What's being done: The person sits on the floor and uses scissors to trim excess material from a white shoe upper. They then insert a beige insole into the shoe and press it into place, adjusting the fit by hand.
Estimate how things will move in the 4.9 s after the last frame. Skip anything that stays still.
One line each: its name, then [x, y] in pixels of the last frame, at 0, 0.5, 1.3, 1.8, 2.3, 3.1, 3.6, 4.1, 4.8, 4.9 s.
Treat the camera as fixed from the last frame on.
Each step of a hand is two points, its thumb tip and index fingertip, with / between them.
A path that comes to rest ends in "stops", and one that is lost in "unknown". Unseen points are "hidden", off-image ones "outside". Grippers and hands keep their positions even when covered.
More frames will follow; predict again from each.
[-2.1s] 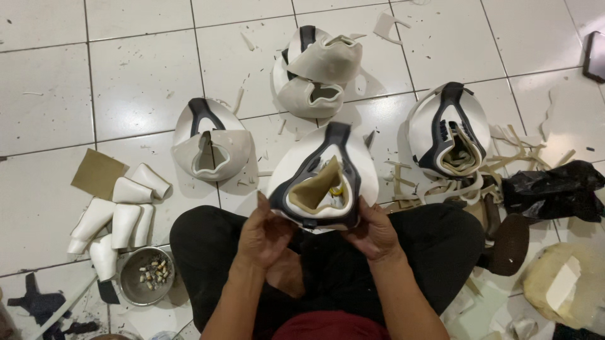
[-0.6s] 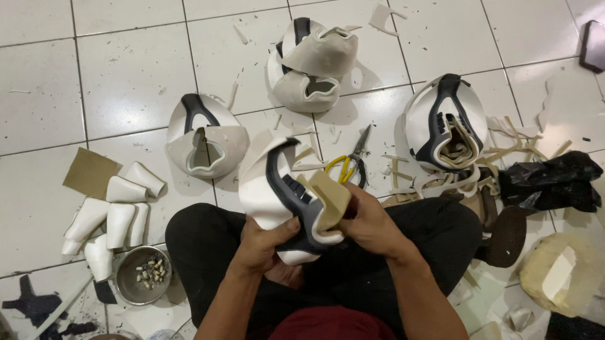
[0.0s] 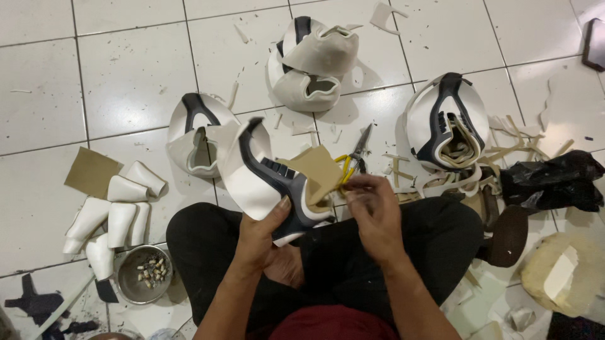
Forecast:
white shoe upper with black trim: [268, 184] [272, 183] [277, 176] [278, 186] [279, 190] [288, 194] [280, 188] [288, 191] [272, 181] [272, 181]
beige insole sheet: [317, 172] [313, 166] [317, 168] [319, 175] [320, 180] [329, 198] [333, 191] [328, 188] [318, 175] [317, 176]
left hand: [291, 207]/[286, 187] [295, 209]/[278, 192] [301, 210]/[270, 206] [283, 205]/[290, 183] [288, 210]/[289, 186] [290, 217]/[290, 208] [287, 217]/[282, 193] [292, 215]/[289, 208] [271, 202]/[275, 190] [273, 200]/[280, 191]
right hand: [352, 200]/[355, 183] [310, 229]/[322, 210] [312, 226]/[319, 224] [320, 232]/[327, 234] [314, 235]/[336, 241] [331, 207]/[336, 186] [341, 211]/[340, 204] [318, 223]/[329, 195] [308, 226]/[319, 207] [310, 224]/[317, 209]

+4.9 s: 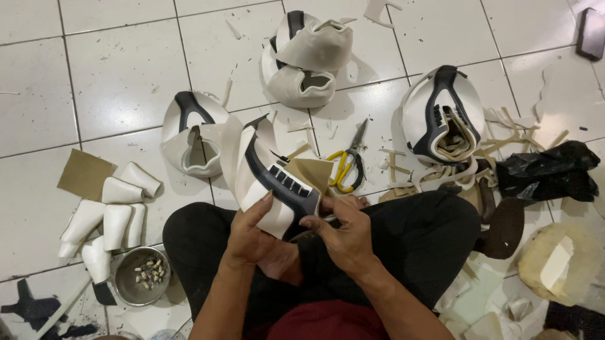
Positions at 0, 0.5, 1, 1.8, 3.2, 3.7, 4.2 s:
white shoe upper with black trim: [268, 179] [267, 181] [271, 181] [285, 193] [281, 181] [284, 180] [289, 179]
beige insole sheet: [313, 173] [315, 177] [319, 179] [319, 207] [322, 191] [322, 187] hidden
left hand: [270, 199]/[277, 190] [277, 205]/[277, 190] [281, 205]/[281, 184] [279, 232]/[283, 206] [282, 230]/[290, 218] [280, 227]/[289, 216] [290, 224]/[290, 209]
right hand: [307, 222]/[314, 207] [308, 221]/[320, 219] [314, 224]/[324, 214] [324, 217]/[309, 194] [310, 217]/[309, 201] [309, 206]/[309, 197] [309, 212]/[312, 202]

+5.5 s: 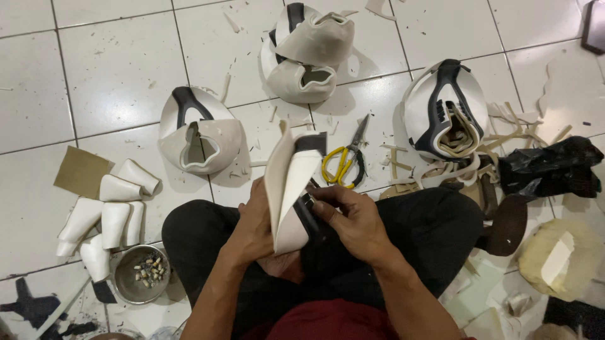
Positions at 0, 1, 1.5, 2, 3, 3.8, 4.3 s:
white shoe upper with black trim: [296, 189] [306, 176] [306, 177] [279, 170] [290, 180] [284, 184] [266, 198]
beige insole sheet: hidden hidden hidden [313, 177] [327, 183] [317, 179] [299, 188]
left hand: [299, 232]/[295, 183] [290, 215]/[284, 213] [250, 229]/[297, 196] [278, 203]/[283, 186] [263, 209]/[278, 189] [278, 223]/[287, 204] [287, 226]/[288, 202]
right hand: [314, 206]/[310, 200] [324, 196]/[321, 199] [326, 197]/[326, 201] [328, 197]/[320, 191] [336, 194]/[327, 186] [316, 211]/[321, 185] [299, 227]/[306, 195]

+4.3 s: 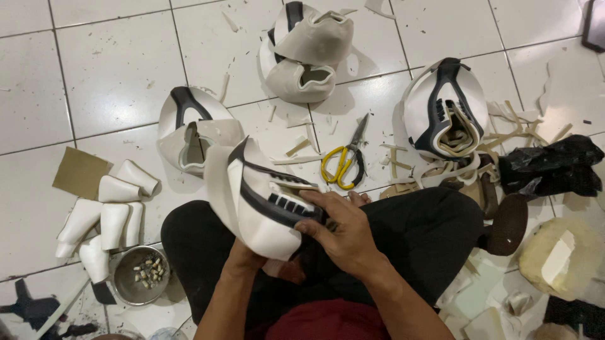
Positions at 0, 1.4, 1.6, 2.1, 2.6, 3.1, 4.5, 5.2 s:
white shoe upper with black trim: [265, 200] [274, 199] [272, 194] [279, 189] [279, 187] [288, 187] [317, 177] [311, 174]
beige insole sheet: [298, 190] [306, 193] [308, 193] [314, 196] [312, 195] hidden hidden hidden
left hand: [286, 228]/[288, 203] [287, 239]/[278, 204] [287, 238]/[276, 201] [285, 227]/[282, 206] [289, 226]/[289, 208] [289, 232]/[288, 213] [287, 236]/[299, 212] [302, 220]/[300, 200]
right hand: [298, 230]/[305, 197] [314, 220]/[316, 209] [310, 219]/[313, 214] [306, 221]/[308, 214] [307, 217]/[309, 210] [310, 219]/[314, 214] [333, 200]/[335, 203] [320, 206]/[323, 212]

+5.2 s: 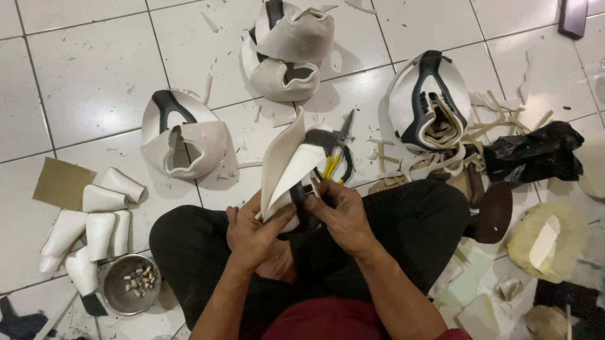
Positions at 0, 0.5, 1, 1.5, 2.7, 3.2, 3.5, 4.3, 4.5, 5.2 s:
white shoe upper with black trim: [295, 172] [304, 168] [300, 170] [291, 170] [272, 170] [261, 179] [260, 180] [268, 192] [273, 204] [274, 205]
left hand: [289, 219]/[286, 199] [275, 208]/[286, 210] [286, 217]/[295, 209] [282, 216]/[287, 209] [270, 209]/[273, 193] [263, 217]/[260, 193] [262, 214]/[260, 189] [281, 230]/[276, 207] [294, 227]/[292, 221] [299, 222]/[300, 221]
right hand: [304, 204]/[309, 210] [317, 187]/[317, 190] [314, 194]/[316, 197] [306, 197]/[309, 201] [307, 215]/[305, 205] [309, 212]/[307, 205] [306, 212]/[300, 206] [305, 235]/[301, 222] [303, 235]/[299, 218] [311, 221]/[302, 215]

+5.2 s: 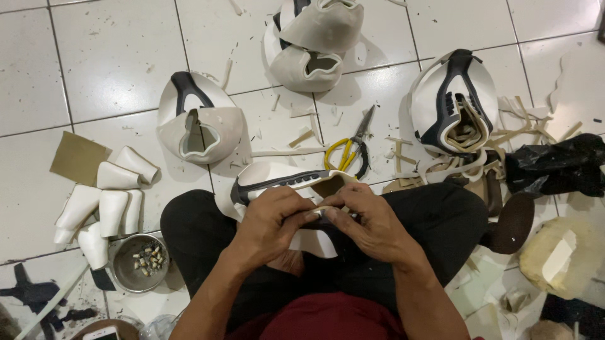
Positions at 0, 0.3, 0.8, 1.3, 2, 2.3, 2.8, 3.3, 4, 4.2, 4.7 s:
white shoe upper with black trim: [293, 198] [294, 200] [302, 170] [283, 168] [281, 180] [277, 173] [281, 171] [282, 171] [292, 175] [295, 172] [305, 173]
beige insole sheet: [330, 186] [330, 185] [341, 167] [315, 176] [320, 182] [319, 180] [316, 181] [319, 180] [322, 181] hidden hidden
left hand: [317, 218]/[319, 217] [313, 217]/[316, 204] [292, 207]/[273, 194] [291, 208]/[286, 189] [299, 224]/[287, 192] [296, 221]/[287, 194] [290, 208]/[275, 187] [287, 210]/[282, 195] [293, 227]/[289, 205] [296, 229]/[291, 210] [293, 222]/[282, 188]
right hand: [330, 217]/[321, 211] [326, 218]/[322, 206] [343, 191]/[339, 183] [337, 202]/[324, 185] [330, 195]/[333, 175] [331, 210]/[332, 195] [322, 217]/[323, 207] [327, 209]/[326, 206] [327, 206]/[323, 205] [321, 209]/[323, 200] [328, 206]/[329, 204]

